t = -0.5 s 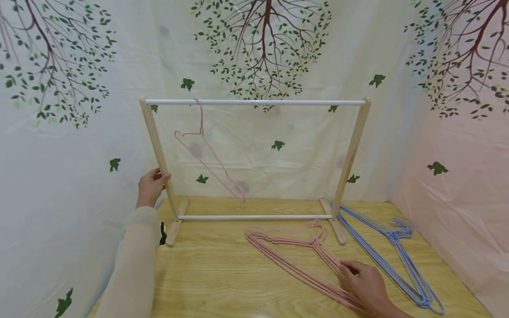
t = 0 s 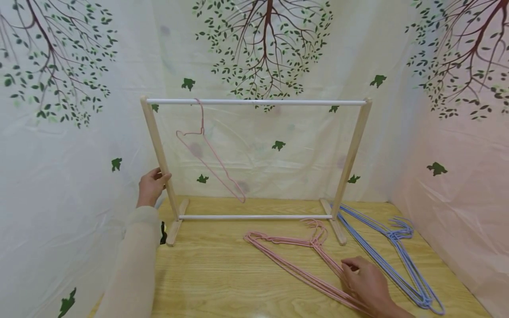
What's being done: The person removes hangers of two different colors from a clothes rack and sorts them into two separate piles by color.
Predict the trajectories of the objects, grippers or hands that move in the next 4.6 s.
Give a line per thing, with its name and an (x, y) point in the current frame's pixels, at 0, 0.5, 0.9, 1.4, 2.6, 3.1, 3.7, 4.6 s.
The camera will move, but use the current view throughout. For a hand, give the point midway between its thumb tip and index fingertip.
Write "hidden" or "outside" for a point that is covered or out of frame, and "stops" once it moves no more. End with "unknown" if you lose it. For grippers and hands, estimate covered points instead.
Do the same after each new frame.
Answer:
pink wire hanger: (211, 163) (211, 163) (211, 163) (211, 163) (211, 159) (210, 156) (220, 145) (261, 155)
right hand: (342, 263) (323, 231) (288, 199) (245, 172) (228, 170) (231, 167) (247, 163) (294, 178)

